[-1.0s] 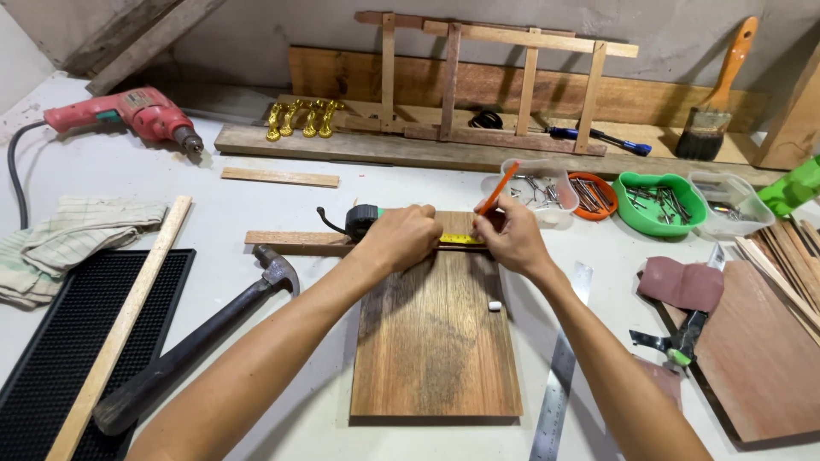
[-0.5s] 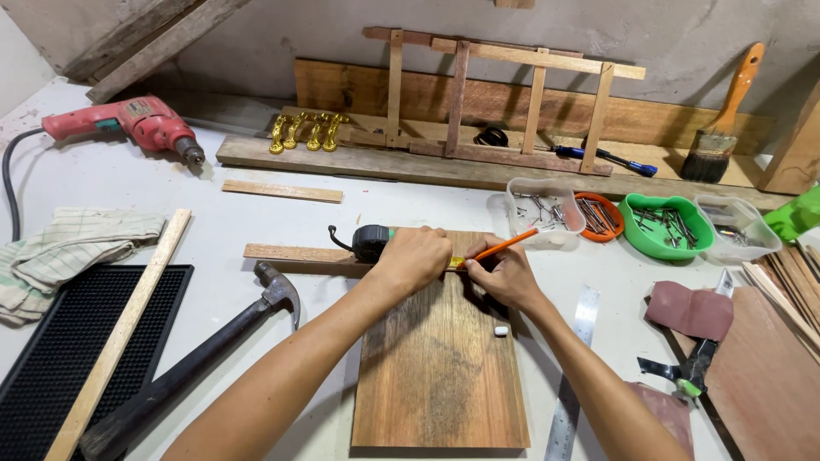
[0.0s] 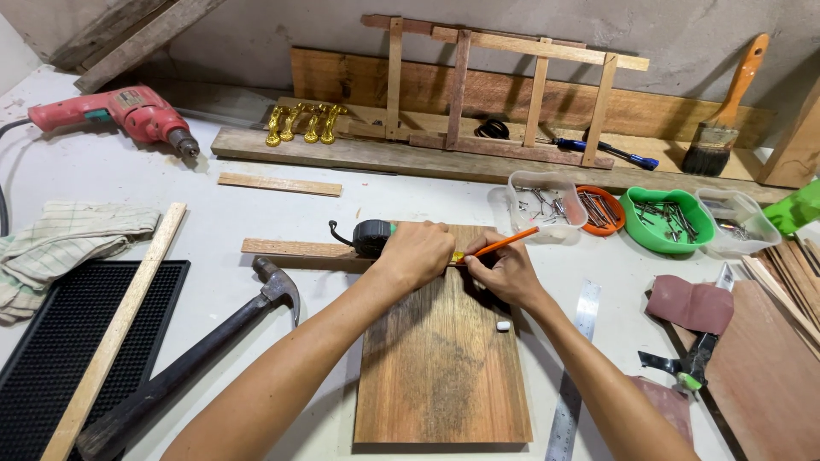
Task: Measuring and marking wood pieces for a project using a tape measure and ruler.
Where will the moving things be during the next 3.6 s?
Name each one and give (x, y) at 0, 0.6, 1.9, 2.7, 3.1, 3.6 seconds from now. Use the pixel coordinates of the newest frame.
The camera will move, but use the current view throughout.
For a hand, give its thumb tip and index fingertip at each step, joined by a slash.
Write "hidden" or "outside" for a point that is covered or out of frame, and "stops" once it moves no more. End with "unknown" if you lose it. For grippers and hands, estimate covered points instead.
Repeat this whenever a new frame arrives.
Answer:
orange pencil: (504, 242) (505, 244) (478, 274) (469, 275) stops
medium-length thin wood strip: (348, 252) (348, 252) (348, 252) (348, 252) (360, 255) (368, 262)
left hand: (441, 247)/(432, 253) (440, 249)/(432, 252) (438, 248)/(432, 254) (402, 251)/(405, 206) (394, 261)/(384, 235) (397, 252)/(399, 235)
right hand: (469, 260)/(470, 256) (469, 262)/(470, 258) (500, 288)/(504, 280) (451, 257)/(450, 242) (452, 258)/(463, 250) (487, 246)/(501, 252)

